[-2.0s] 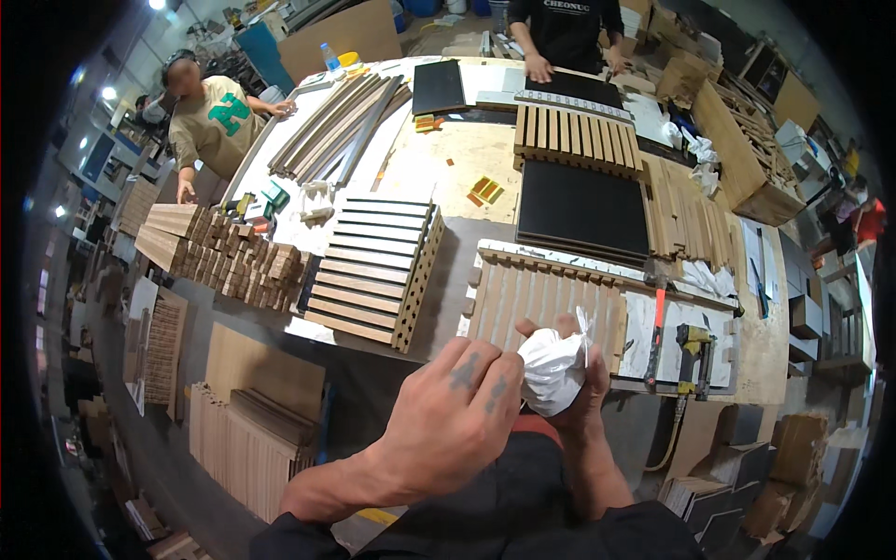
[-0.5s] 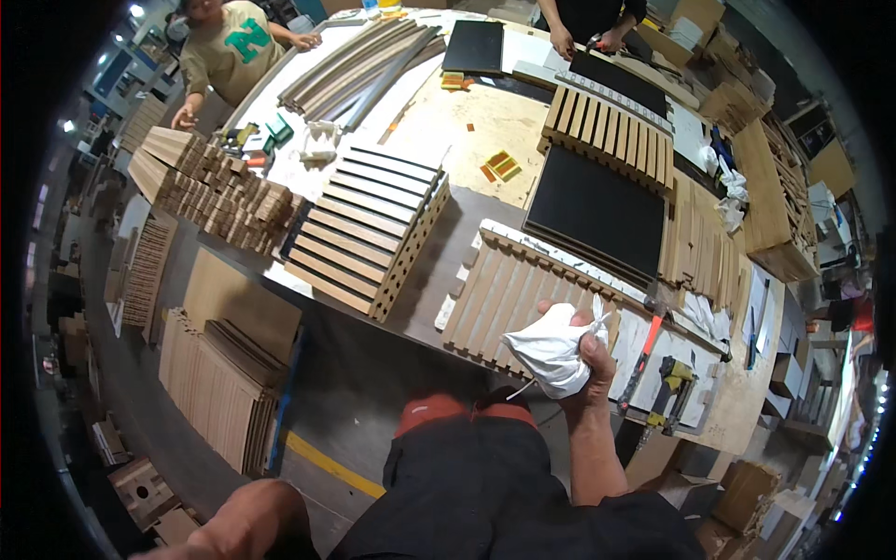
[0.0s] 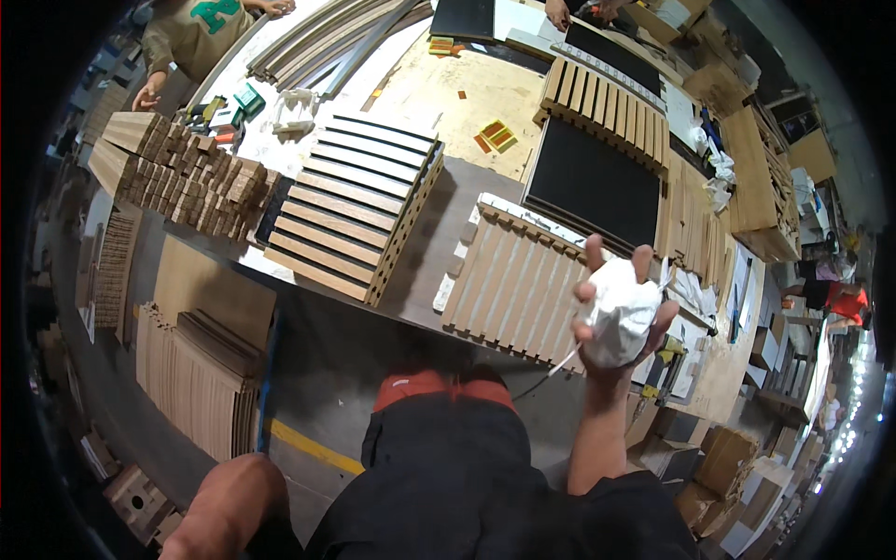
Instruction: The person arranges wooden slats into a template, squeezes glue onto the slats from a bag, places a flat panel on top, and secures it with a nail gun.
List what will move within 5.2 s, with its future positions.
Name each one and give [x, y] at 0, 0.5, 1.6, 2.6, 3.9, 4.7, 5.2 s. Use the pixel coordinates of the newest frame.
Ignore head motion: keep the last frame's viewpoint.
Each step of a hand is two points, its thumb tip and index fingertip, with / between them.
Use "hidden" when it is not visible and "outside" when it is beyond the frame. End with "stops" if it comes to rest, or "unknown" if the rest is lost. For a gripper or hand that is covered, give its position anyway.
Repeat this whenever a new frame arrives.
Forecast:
white plastic glue bag: [619, 311] [545, 283] [524, 240] [524, 246] [495, 317] [529, 299] [532, 252]
right hand: [672, 305]/[640, 268] [570, 275]/[559, 259] [526, 240]/[537, 233] [526, 248]/[535, 238] [499, 325]/[501, 307] [534, 294]/[543, 287] [532, 252]/[547, 250]

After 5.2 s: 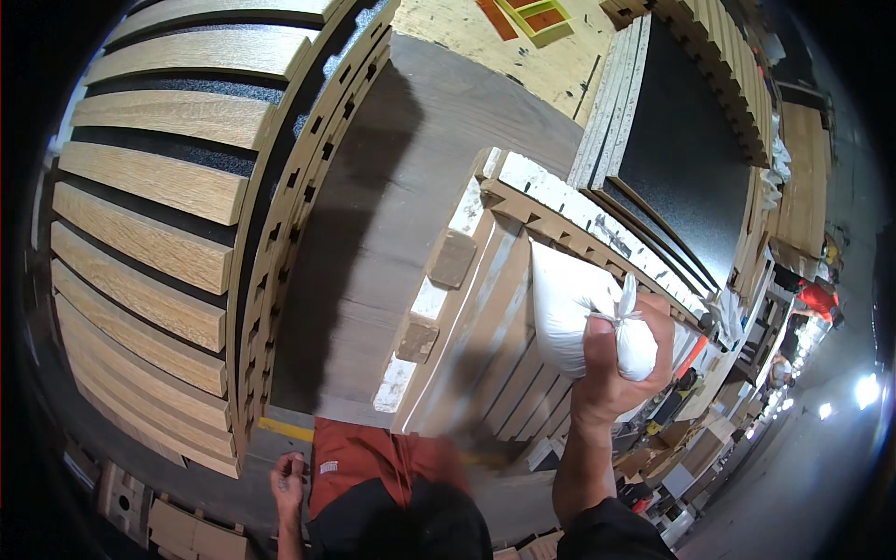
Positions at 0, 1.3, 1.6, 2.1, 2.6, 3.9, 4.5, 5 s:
white plastic glue bag: [585, 311] [495, 455] [485, 467] [603, 330] [591, 339] [506, 469] [620, 332] [610, 354]
right hand: [589, 322]/[618, 310] [500, 467]/[516, 453] [492, 479]/[507, 463] [616, 345]/[638, 331] [601, 352]/[622, 341] [513, 482]/[527, 463] [637, 342]/[654, 330] [625, 367]/[642, 353]

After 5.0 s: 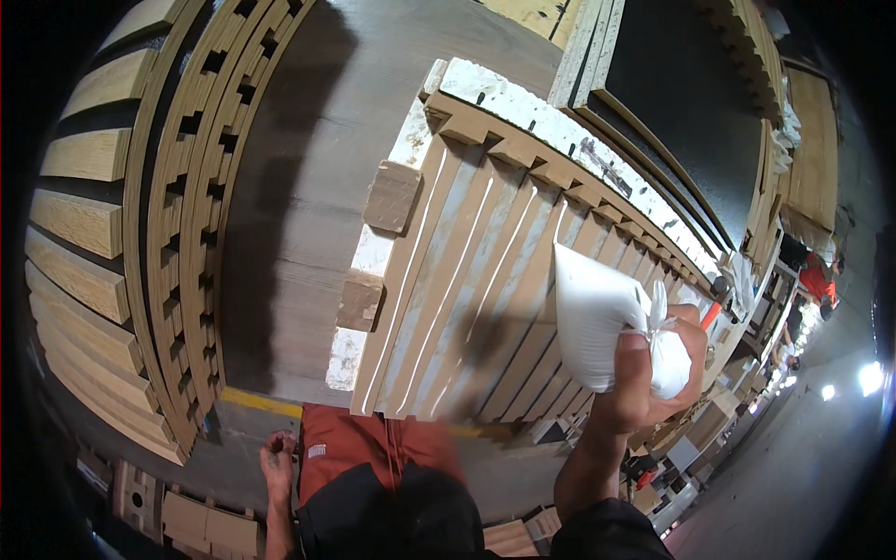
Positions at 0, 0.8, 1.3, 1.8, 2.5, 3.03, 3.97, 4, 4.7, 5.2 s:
white plastic glue bag: [608, 319] [536, 434] [510, 461] [631, 321] [619, 342] [566, 430] [638, 352] [643, 344] [647, 325] [623, 367]
right hand: [627, 336]/[649, 319] [547, 447]/[564, 433] [515, 474]/[536, 457] [651, 340]/[669, 328] [635, 358]/[655, 346] [576, 444]/[596, 431] [648, 383]/[661, 371] [654, 375]/[665, 363] [658, 351]/[673, 334] [640, 390]/[650, 375]

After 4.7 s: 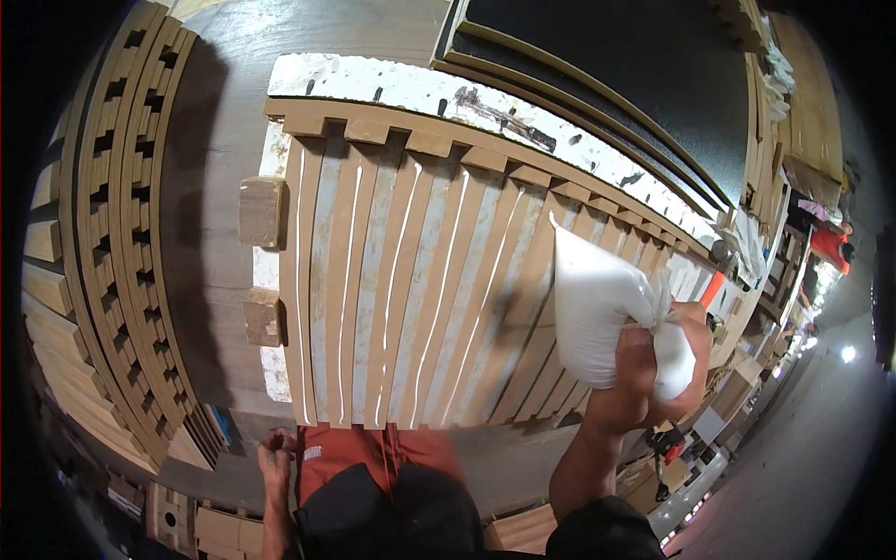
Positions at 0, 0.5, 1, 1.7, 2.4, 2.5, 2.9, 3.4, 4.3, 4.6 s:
white plastic glue bag: [610, 311] [586, 363] [555, 427] [521, 466] [634, 303] [636, 303] [626, 322] [591, 386] [541, 460] [545, 474]
right hand: [625, 343]/[647, 320] [605, 391]/[623, 370] [561, 450]/[587, 430] [527, 487]/[548, 466] [642, 317]/[663, 312] [643, 318]/[663, 314] [637, 342]/[656, 340] [597, 409]/[624, 395] [546, 482]/[569, 469] [555, 486]/[573, 472]

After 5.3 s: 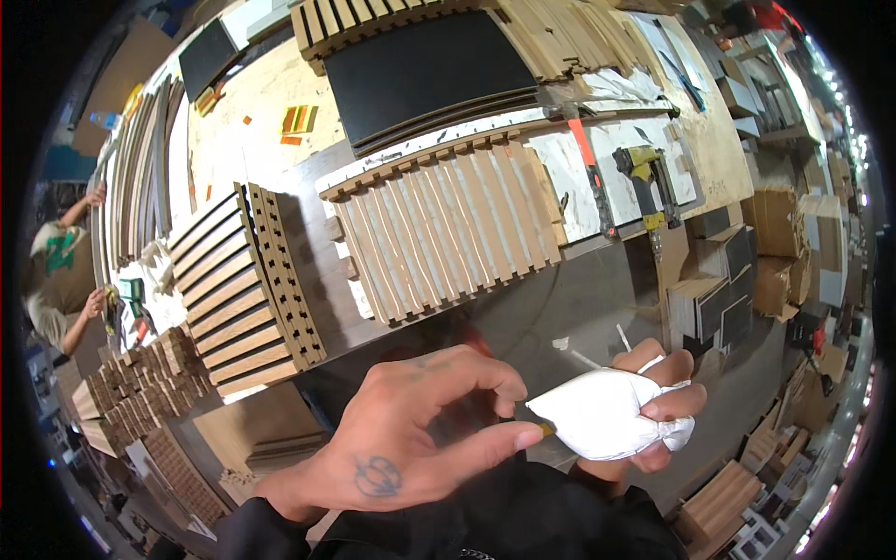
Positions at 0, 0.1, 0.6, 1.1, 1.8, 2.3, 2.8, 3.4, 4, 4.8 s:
white plastic glue bag: [606, 414] [612, 415] [669, 356] [668, 319] [592, 251] [560, 203] [529, 218] [544, 230] [518, 186] [508, 177]
left hand: [526, 437]/[516, 400] [539, 431]/[526, 406] [628, 383]/[640, 364] [300, 163]/[298, 170] [294, 159]/[290, 160] stops
right hand: [647, 449]/[647, 409] [647, 450]/[651, 411] [695, 382]/[688, 344] [723, 310]/[706, 246] [658, 257]/[619, 216] [581, 188]/[556, 167] [588, 203]/[548, 179] [575, 216]/[533, 191] [519, 189]/[538, 167] [508, 182]/[522, 160]

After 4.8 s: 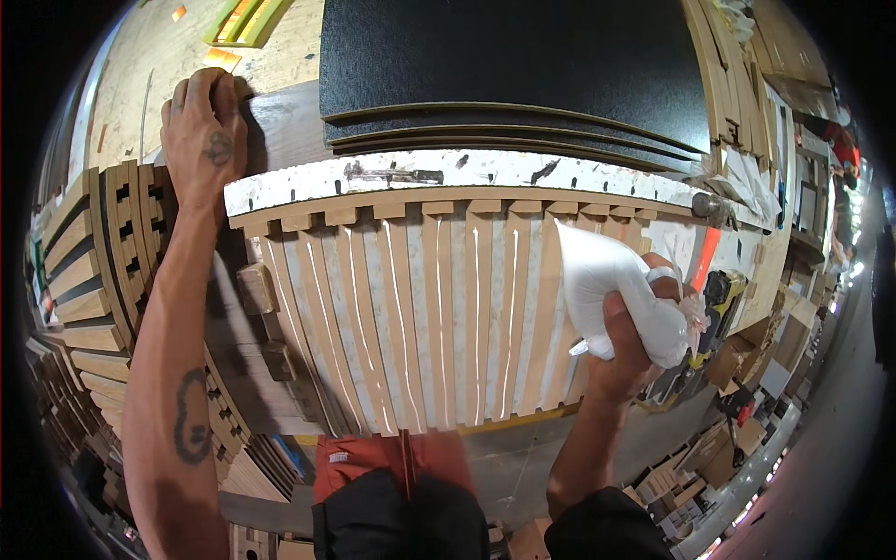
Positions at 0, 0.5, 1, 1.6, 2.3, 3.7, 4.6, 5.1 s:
white plastic glue bag: [615, 295] [610, 354] [581, 426] [589, 458] [637, 306] [618, 448] [647, 347] [618, 426]
left hand: [231, 84]/[221, 77] [232, 77]/[221, 68] [220, 73]/[208, 46] [203, 75]/[194, 52] [213, 90]/[203, 75] [192, 77]/[179, 56] [202, 96]/[195, 75] [192, 74]/[187, 54]
right hand: [612, 306]/[652, 281] [593, 368]/[627, 346] [565, 434]/[605, 420] [577, 472]/[609, 444] [628, 321]/[655, 294] [608, 460]/[631, 431] [635, 358]/[664, 337] [603, 437]/[634, 420]

